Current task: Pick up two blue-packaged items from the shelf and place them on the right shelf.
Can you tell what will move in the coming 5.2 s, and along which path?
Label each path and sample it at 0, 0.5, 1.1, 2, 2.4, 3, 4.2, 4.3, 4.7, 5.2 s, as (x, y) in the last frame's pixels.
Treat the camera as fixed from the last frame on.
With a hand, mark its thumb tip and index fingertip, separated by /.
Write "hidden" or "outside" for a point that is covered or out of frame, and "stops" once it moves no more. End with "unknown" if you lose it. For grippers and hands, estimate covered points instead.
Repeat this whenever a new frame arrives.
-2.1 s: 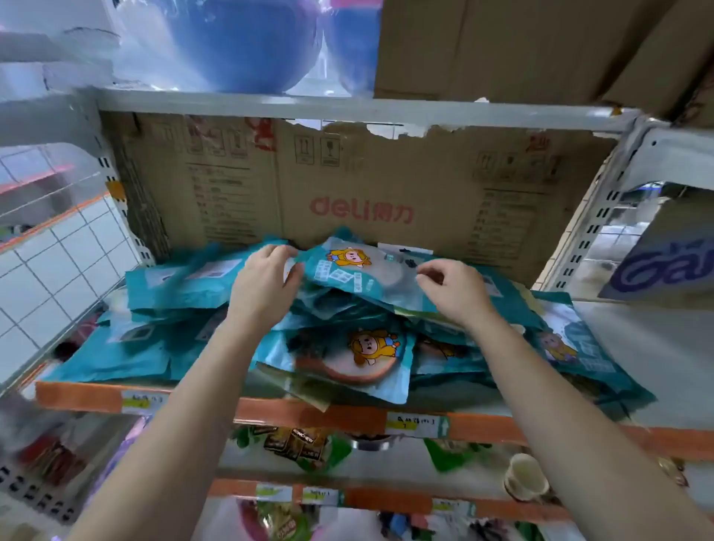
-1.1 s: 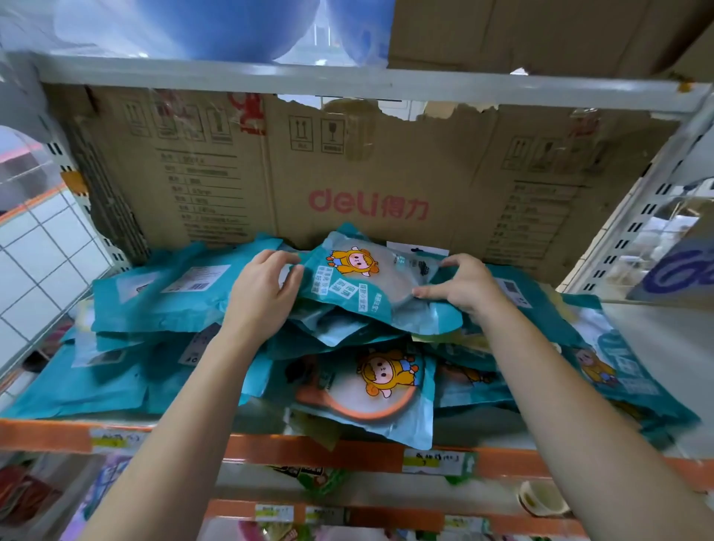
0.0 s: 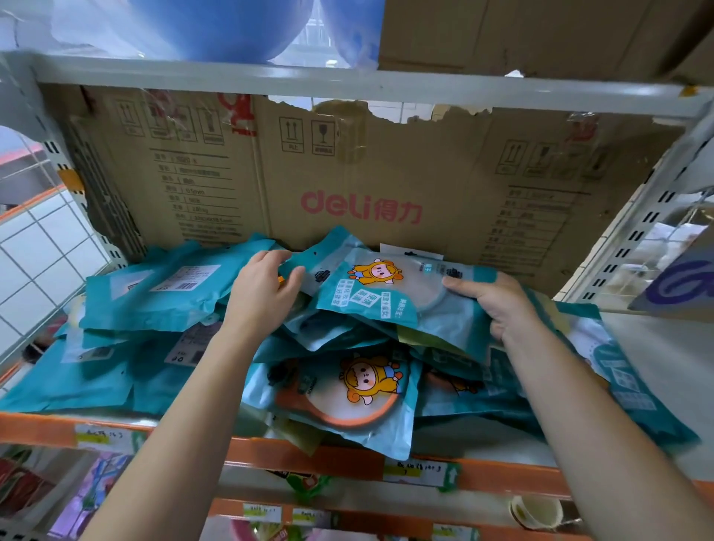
teal packet with round blue-rimmed mirror: (407, 296) (418, 296) (438, 282) (462, 275) (512, 283) outside outside outside outside outside
teal packet with round mirror and cartoon girl: (326, 259) (323, 258) (323, 272) (298, 269) (319, 244) outside outside outside outside outside
left hand: (300, 264)/(289, 251) (297, 251)/(287, 258) (300, 254)/(292, 261) (283, 246)/(278, 244) (297, 211)/(295, 205) (679, 311)/(684, 309) outside outside outside outside
right hand: (439, 281)/(451, 272) (466, 283)/(463, 276) (553, 269)/(496, 261) (465, 284)/(470, 277) (549, 279)/(553, 279) outside outside outside outside outside

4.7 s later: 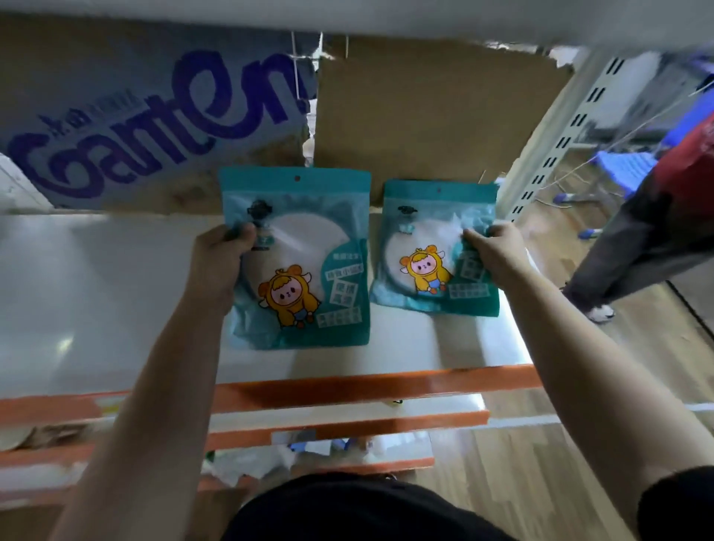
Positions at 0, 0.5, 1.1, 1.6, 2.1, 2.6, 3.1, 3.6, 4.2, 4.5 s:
teal packet with round blue-rimmed mirror: (435, 248) (415, 263) (406, 266) stops
teal packet with round mirror and cartoon girl: (298, 257) (291, 270) (289, 269) (277, 260) (274, 265) (280, 259) stops
left hand: (254, 228)/(259, 235) (239, 243)/(248, 244) (237, 243)/(246, 241) (232, 226)/(238, 228) (253, 237)/(240, 239) (251, 233)/(231, 240) (248, 230)/(227, 235) (235, 239)/(212, 234) (63, 339)/(42, 328) outside
right hand: (461, 229)/(463, 237) (435, 243)/(448, 238) (426, 243)/(445, 256) (469, 256)/(463, 267) (474, 266)/(467, 266) (473, 266)/(467, 268) (471, 264)/(467, 265) (464, 251)/(460, 242) (216, 280)/(218, 268) outside

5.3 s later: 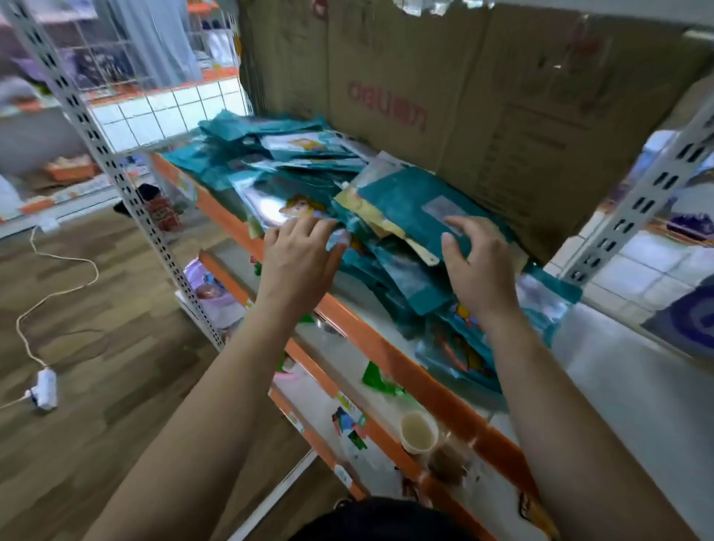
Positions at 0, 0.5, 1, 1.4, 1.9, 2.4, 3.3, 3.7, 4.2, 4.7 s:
teal packet with round pale-rimmed mirror: (259, 126) (259, 126) (259, 126) (259, 126) (261, 105) (204, 40) (210, 82) (207, 85) (216, 104) (216, 102)
left hand: (342, 241)/(328, 226) (272, 154)/(267, 146) (246, 115)/(248, 113) (286, 135)/(270, 131) (272, 121)/(262, 127) (194, 33)/(197, 41) (187, 85)/(189, 82) (187, 73)/(199, 78) (187, 93)/(207, 95) (196, 112)/(199, 106)
right hand: (447, 232)/(446, 220) (365, 149)/(372, 144) (312, 125)/(322, 123) (315, 129)/(323, 128) (326, 134)/(334, 132) (324, 121)/(333, 120) (328, 111)/(336, 111) (313, 136)/(335, 148) (309, 139)/(335, 138) (306, 143)/(330, 149)

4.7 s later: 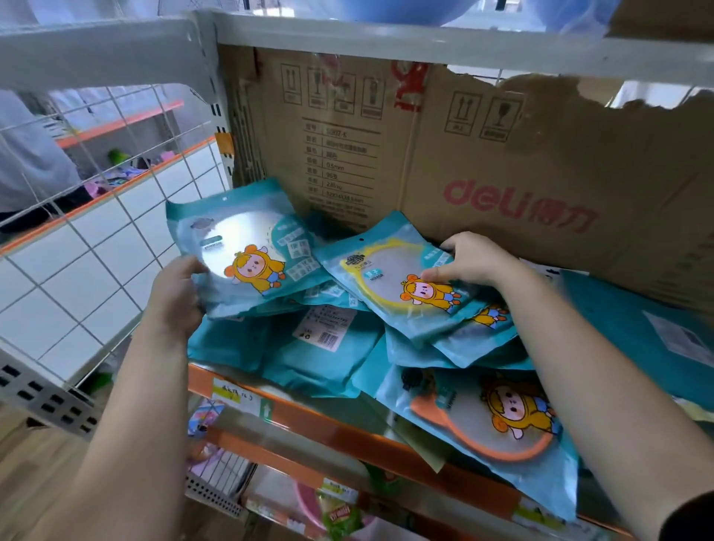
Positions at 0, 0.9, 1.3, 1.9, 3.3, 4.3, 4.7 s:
teal packet with round pale-rimmed mirror: (245, 248) (322, 227) (656, 358) outside outside outside outside
teal packet with round yellow-rimmed mirror: (399, 277) (481, 258) outside outside outside outside outside
left hand: (209, 269)/(214, 259) (255, 216)/(270, 222) (500, 286)/(519, 296) outside outside outside outside
right hand: (415, 276)/(436, 271) (516, 233)/(503, 243) outside outside outside outside outside

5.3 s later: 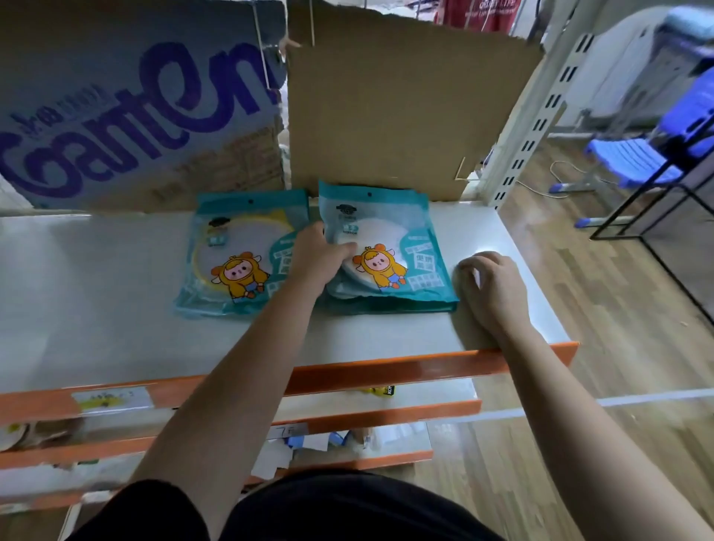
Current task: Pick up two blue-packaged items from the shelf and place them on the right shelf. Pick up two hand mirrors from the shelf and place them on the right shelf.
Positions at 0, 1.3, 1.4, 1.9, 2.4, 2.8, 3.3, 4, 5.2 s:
teal packet with round pale-rimmed mirror: (383, 245) (397, 245) stops
left hand: (359, 242)/(342, 232) (156, 276)/(146, 259) (84, 302)/(73, 286) outside outside outside outside outside outside
right hand: (466, 273)/(460, 270) (249, 250)/(247, 238) (182, 262)/(183, 251) outside outside outside outside outside outside

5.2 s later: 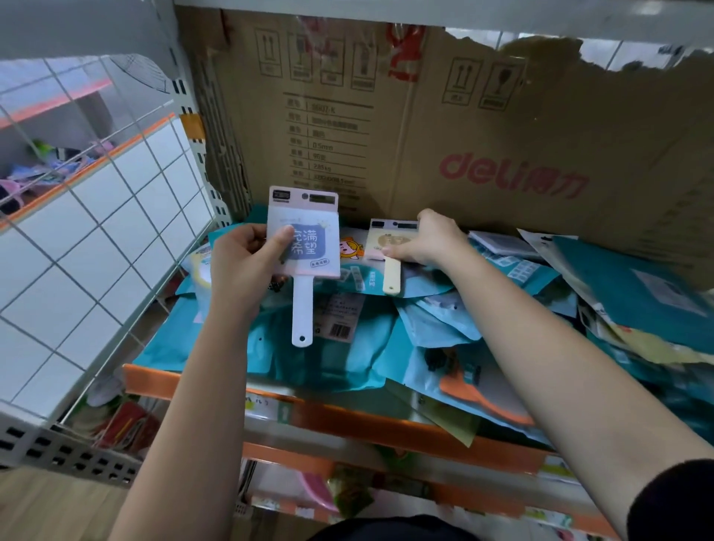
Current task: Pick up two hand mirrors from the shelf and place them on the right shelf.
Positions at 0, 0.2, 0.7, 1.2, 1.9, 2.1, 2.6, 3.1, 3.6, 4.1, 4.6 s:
lavender square hand mirror with blue label: (305, 243) (310, 246) (366, 247) (653, 328) outside outside outside outside hidden hidden hidden
cream square hand mirror with tan label: (392, 244) (392, 245) (461, 228) outside outside outside outside outside outside outside outside
left hand: (292, 227)/(287, 236) (293, 226)/(293, 239) (346, 223)/(350, 238) (666, 302)/(664, 324) outside outside outside outside outside stops
right hand: (378, 249)/(416, 228) (381, 251)/(418, 234) (480, 217)/(477, 216) outside outside outside outside outside outside outside outside

